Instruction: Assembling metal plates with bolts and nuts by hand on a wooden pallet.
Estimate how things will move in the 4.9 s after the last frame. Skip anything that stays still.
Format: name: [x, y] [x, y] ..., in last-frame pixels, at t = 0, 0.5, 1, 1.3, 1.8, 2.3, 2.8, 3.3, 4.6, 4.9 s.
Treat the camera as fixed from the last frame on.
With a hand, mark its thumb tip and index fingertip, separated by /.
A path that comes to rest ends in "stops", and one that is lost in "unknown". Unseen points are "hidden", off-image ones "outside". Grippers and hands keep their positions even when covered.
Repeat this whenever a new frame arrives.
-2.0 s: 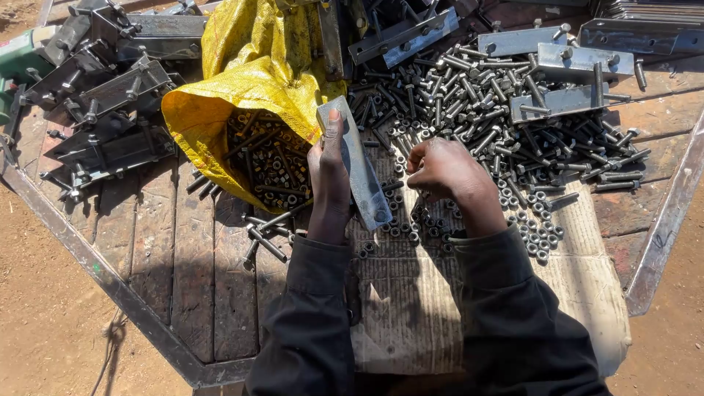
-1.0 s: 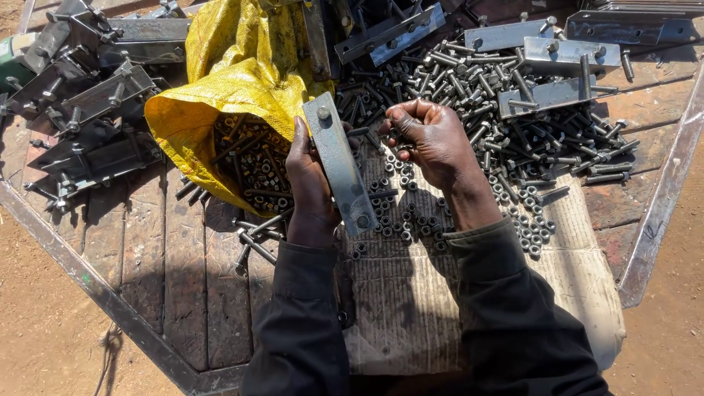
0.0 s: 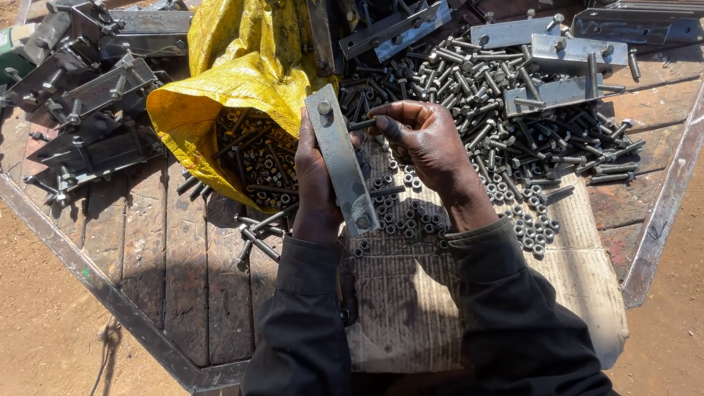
steel hex nut: [375, 121] [380, 126] [384, 128] [385, 124] [387, 125] [386, 123] [382, 122] [376, 122] [366, 128] [357, 123]
left hand: [312, 118]/[344, 121] [319, 114]/[345, 109] [324, 123]/[340, 111] [324, 122]/[348, 119] [323, 111]/[352, 112] [313, 114]/[347, 127] [308, 116]/[338, 130] [301, 110]/[328, 123] [304, 118]/[330, 130] [313, 118]/[339, 121]
right hand: [371, 120]/[373, 119] [374, 114]/[382, 137] [376, 113]/[387, 138] [378, 110]/[383, 129] [383, 111]/[384, 132] [389, 97]/[376, 121] [389, 97]/[382, 133] [390, 95]/[381, 132] [377, 100]/[377, 136] [422, 91]/[415, 102]

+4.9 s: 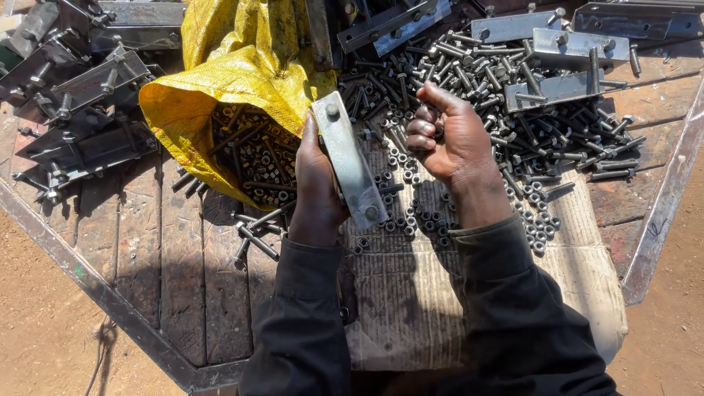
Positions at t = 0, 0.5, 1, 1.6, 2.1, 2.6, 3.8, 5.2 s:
steel angle bracket with bolts: [350, 161] [362, 150] [310, 135] [302, 137] [301, 139] [297, 136] [281, 141] [287, 142]
steel hex nut: [358, 116] [342, 106] [326, 96] [319, 100] [317, 104] [313, 103] [297, 103] [304, 105]
steel hex nut: hidden hidden [383, 124] [369, 139] [368, 144] [369, 144] [350, 142] [350, 147]
left hand: [313, 111]/[339, 115] [350, 122]/[358, 120] [302, 109]/[312, 102] [289, 109]/[296, 101] [290, 112]/[300, 106] [284, 110]/[292, 104] [263, 114]/[280, 106] [270, 113]/[287, 106]
right hand: [424, 84]/[417, 95] [444, 76]/[420, 81] [381, 126]/[379, 111] [361, 149]/[366, 131] [362, 155]/[367, 140] [365, 158]/[365, 138] [362, 112]/[360, 135] [352, 120]/[344, 133]

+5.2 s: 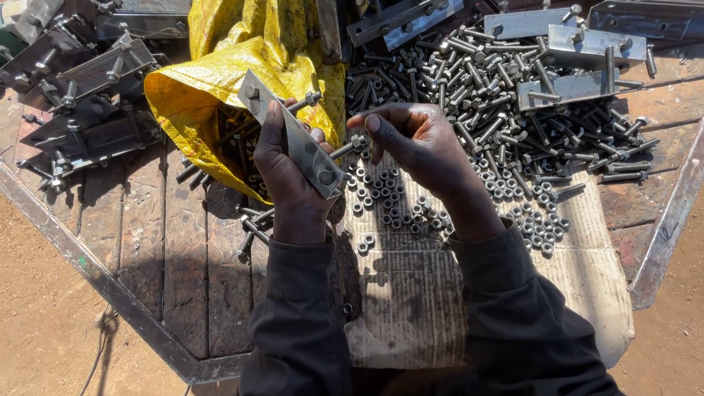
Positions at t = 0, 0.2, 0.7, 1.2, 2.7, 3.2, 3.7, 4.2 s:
steel angle bracket with bolts: [293, 135] [296, 135] [304, 129] [351, 137] [365, 153] [371, 156] [358, 153] [359, 153]
steel hex nut: [311, 98] [316, 99] [327, 97] hidden hidden hidden hidden hidden
left hand: [277, 106]/[294, 99] [281, 104]/[299, 97] [294, 102]/[309, 96] [373, 114]/[361, 122] [367, 140]/[370, 95] [376, 148]/[382, 95] [362, 143]/[365, 100] [364, 145]/[369, 98]
right hand: [360, 115]/[352, 128] [362, 112]/[358, 134] [377, 100]/[377, 129] [352, 151]/[359, 159] [391, 106]/[394, 85] [405, 86]/[406, 116] [419, 70]/[408, 80] [415, 70]/[407, 76]

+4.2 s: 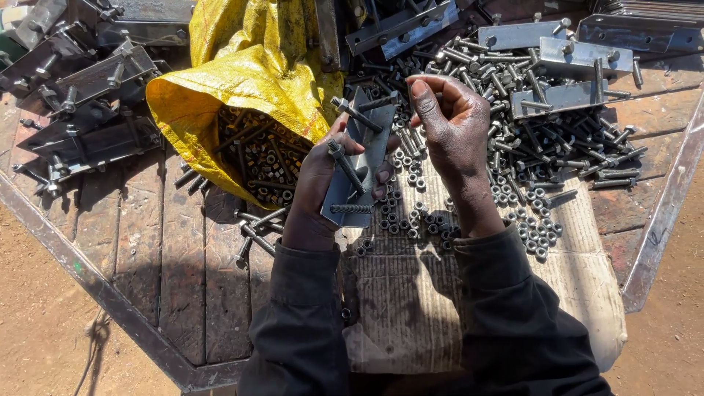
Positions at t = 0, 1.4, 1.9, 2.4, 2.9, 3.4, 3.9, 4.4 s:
steel angle bracket with bolts: [359, 158] [363, 160] [365, 161] [364, 161] [367, 160] [368, 162] [357, 153] [299, 145]
left hand: [364, 150]/[368, 105] [371, 152]/[382, 104] [371, 152]/[380, 103] [370, 153]/[380, 104] [370, 154]/[376, 105] [371, 150]/[368, 101] [358, 131]/[357, 108] [286, 123]/[290, 122]
right hand: [413, 79]/[405, 84] [407, 80]/[397, 90] [406, 83]/[394, 102] [403, 83]/[387, 106] [415, 83]/[404, 111] [382, 103]/[387, 112] [454, 88]/[451, 97] [377, 122]/[373, 112]

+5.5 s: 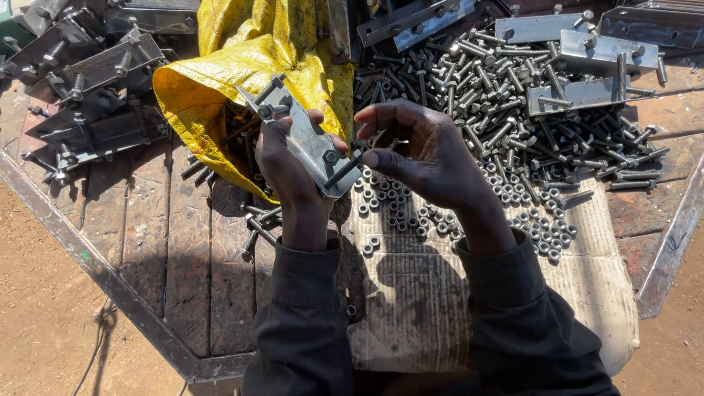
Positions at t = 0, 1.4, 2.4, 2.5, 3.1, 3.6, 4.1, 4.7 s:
steel angle bracket with bolts: [308, 140] [305, 139] [305, 140] [304, 140] [307, 140] [187, 178] [87, 50] [87, 50]
steel hex nut: [361, 156] [356, 162] [353, 164] [353, 164] [352, 168] hidden hidden hidden
left hand: [297, 119]/[294, 110] [292, 117]/[280, 109] [292, 120]/[284, 107] [295, 119]/[286, 107] [293, 118]/[284, 105] [167, 156]/[175, 146] [144, 67]/[129, 37] [433, 110]/[444, 105]
right hand: [360, 158]/[360, 122] [348, 171]/[346, 113] [351, 136]/[352, 139] [347, 172]/[342, 126] [345, 158]/[343, 143] [361, 144]/[359, 149] [373, 132]/[380, 145] [596, 98]/[614, 99]

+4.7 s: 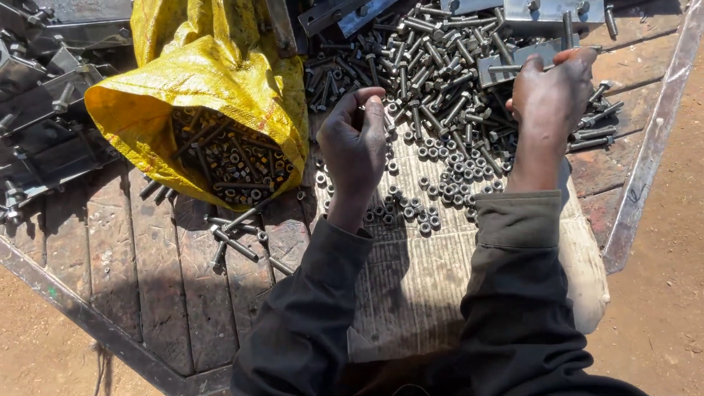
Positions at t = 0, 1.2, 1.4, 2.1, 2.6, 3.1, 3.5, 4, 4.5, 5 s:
steel angle bracket with bolts: [526, 63] [387, 94] [354, 121] [285, 128] [273, 126] [234, 123] [228, 127] [231, 123] [188, 139] [178, 138]
left hand: [372, 99]/[383, 92] [389, 96]/[381, 78] [354, 87]/[357, 83] [244, 76]/[266, 71] [220, 79]/[239, 59] [174, 88]/[191, 61] [168, 89]/[194, 64] [171, 90]/[203, 71] [117, 105]/[139, 84] [113, 106]/[133, 81]
right hand: [542, 63]/[558, 61] [425, 37]/[418, 82] [382, 58]/[379, 104] [358, 162]/[362, 141] [373, 162]/[363, 149] [322, 207]/[311, 192] [338, 180]/[338, 186] [334, 202]/[339, 224] [293, 270]/[292, 275] [312, 278]/[314, 280]

